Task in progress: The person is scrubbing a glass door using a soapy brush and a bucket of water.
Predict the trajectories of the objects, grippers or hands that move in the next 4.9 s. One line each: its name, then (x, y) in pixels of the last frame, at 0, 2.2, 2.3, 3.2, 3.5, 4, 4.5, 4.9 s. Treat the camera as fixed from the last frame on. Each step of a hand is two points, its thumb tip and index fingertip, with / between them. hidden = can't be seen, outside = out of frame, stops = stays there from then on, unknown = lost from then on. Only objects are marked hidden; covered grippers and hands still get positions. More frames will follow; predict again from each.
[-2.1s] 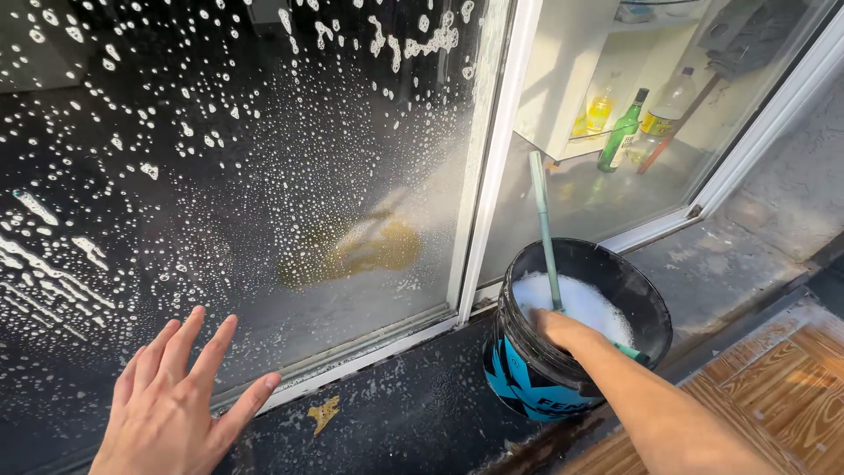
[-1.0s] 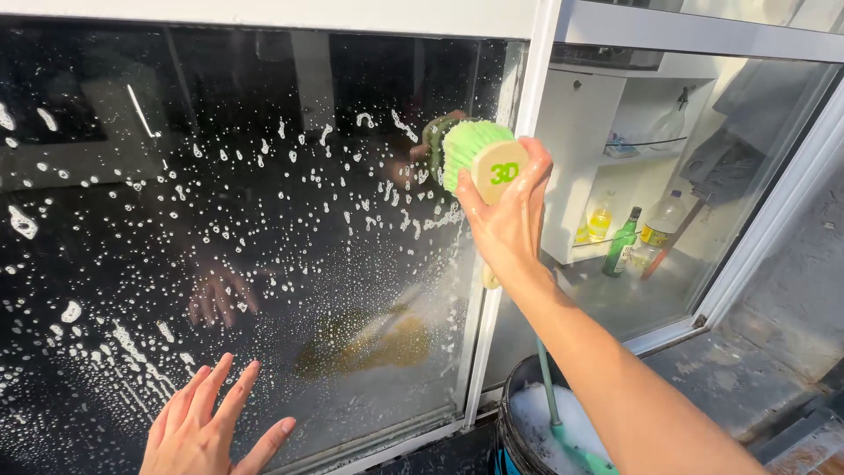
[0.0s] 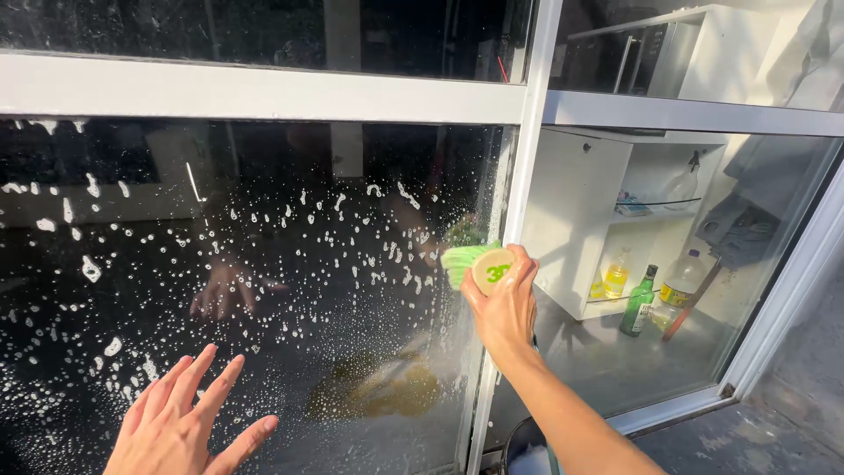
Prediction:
green-bristled scrub brush: (484, 269) (496, 247) (486, 264) (434, 444) (440, 473) (472, 360) (485, 355) outside
right hand: (467, 276)/(509, 247) (472, 261)/(517, 231) (461, 282)/(505, 251) (413, 462)/(449, 431) outside/(457, 458) (453, 371)/(486, 343) (467, 366)/(499, 342) outside/(490, 466)

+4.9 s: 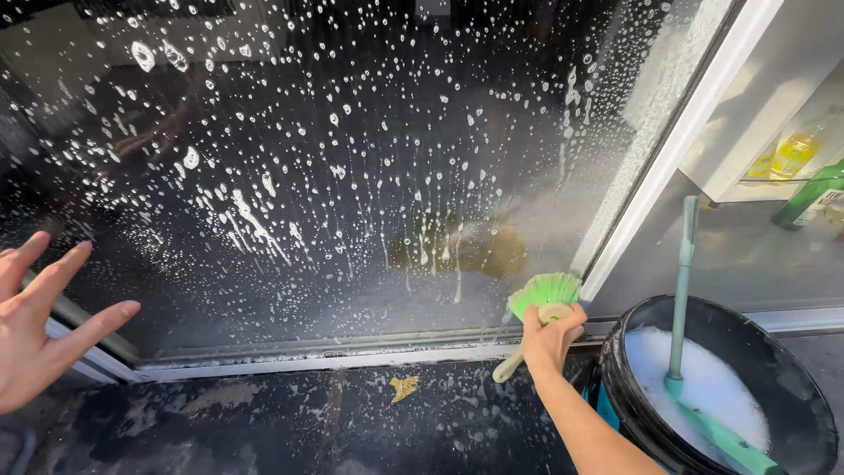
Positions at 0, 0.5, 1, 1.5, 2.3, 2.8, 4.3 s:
green-bristled scrub brush: (547, 306) (423, 342) (476, 342) (441, 343) (540, 317) (390, 341) (523, 328)
left hand: (117, 311)/(70, 250) (122, 348)/(76, 287) (138, 354)/(97, 295) (152, 367)/(101, 308) (161, 370)/(119, 320) (164, 376)/(121, 327) (167, 377)/(128, 330)
right hand: (530, 305)/(569, 301) (425, 337)/(445, 350) (492, 341)/(506, 347) (456, 338)/(462, 364) (551, 308)/(567, 322) (404, 336)/(413, 347) (545, 328)/(553, 353)

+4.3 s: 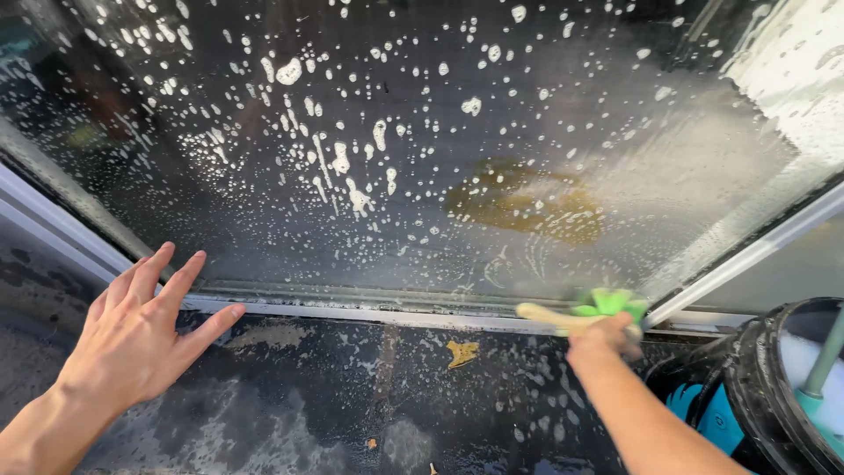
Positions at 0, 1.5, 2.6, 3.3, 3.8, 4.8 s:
green-bristled scrub brush: (600, 314) (405, 357) (385, 340) (328, 320) (175, 302) (380, 306)
left hand: (236, 318)/(194, 261) (179, 353)/(149, 300) (44, 408)/(24, 336) (71, 371)/(55, 326) (80, 363)/(58, 325) (86, 376)/(53, 333)
right hand: (631, 317)/(632, 345) (408, 387)/(407, 370) (422, 363)/(411, 328) (350, 328)/(367, 322) (192, 324)/(219, 320) (401, 325)/(424, 324)

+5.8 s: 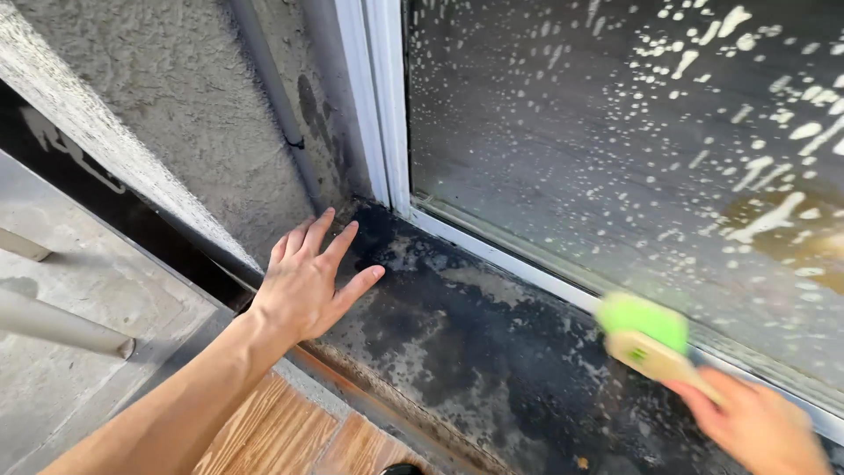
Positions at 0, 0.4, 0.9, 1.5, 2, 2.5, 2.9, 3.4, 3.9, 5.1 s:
green-bristled scrub brush: (645, 343) (621, 328) (413, 218) (731, 389) outside outside outside outside outside outside
left hand: (376, 275)/(349, 228) (380, 275)/(353, 226) (374, 277)/(350, 229) (461, 300)/(444, 244) (601, 359)/(595, 297) (629, 372)/(632, 315) (613, 370)/(613, 316) (587, 351)/(598, 294) (577, 341)/(581, 284) (520, 313)/(507, 260)
right hand: (682, 391)/(705, 399) (661, 373)/(664, 362) (427, 247)/(447, 254) (765, 445)/(807, 472) outside outside outside outside outside outside/(791, 435)

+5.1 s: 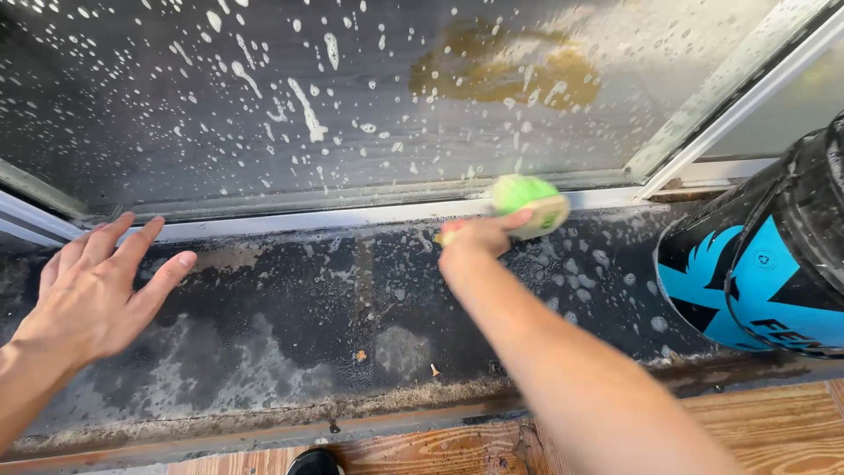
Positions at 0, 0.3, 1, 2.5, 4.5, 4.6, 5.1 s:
green-bristled scrub brush: (531, 208) (665, 203) (483, 220) outside hidden hidden hidden
left hand: (185, 272)/(150, 228) (174, 281)/(141, 235) (152, 278)/(112, 226) (135, 164)/(129, 133) unknown
right hand: (533, 221)/(477, 216) (664, 211)/(611, 219) (498, 234)/(457, 260) outside unknown

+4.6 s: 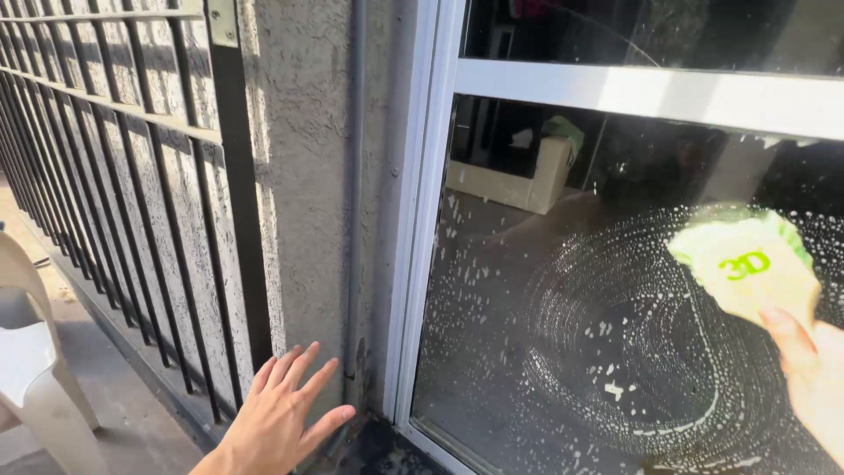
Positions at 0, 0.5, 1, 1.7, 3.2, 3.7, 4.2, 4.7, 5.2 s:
green-bristled scrub brush: (745, 264) (471, 206) (658, 268) (442, 215) outside outside outside stops
left hand: (348, 413)/(331, 362) (362, 377)/(344, 332) (339, 381)/(326, 335) (333, 377)/(325, 338) outside outside outside outside outside
right hand: (774, 313)/(776, 339) (474, 228)/(499, 257) (668, 306)/(700, 359) (434, 238)/(460, 269) outside unknown

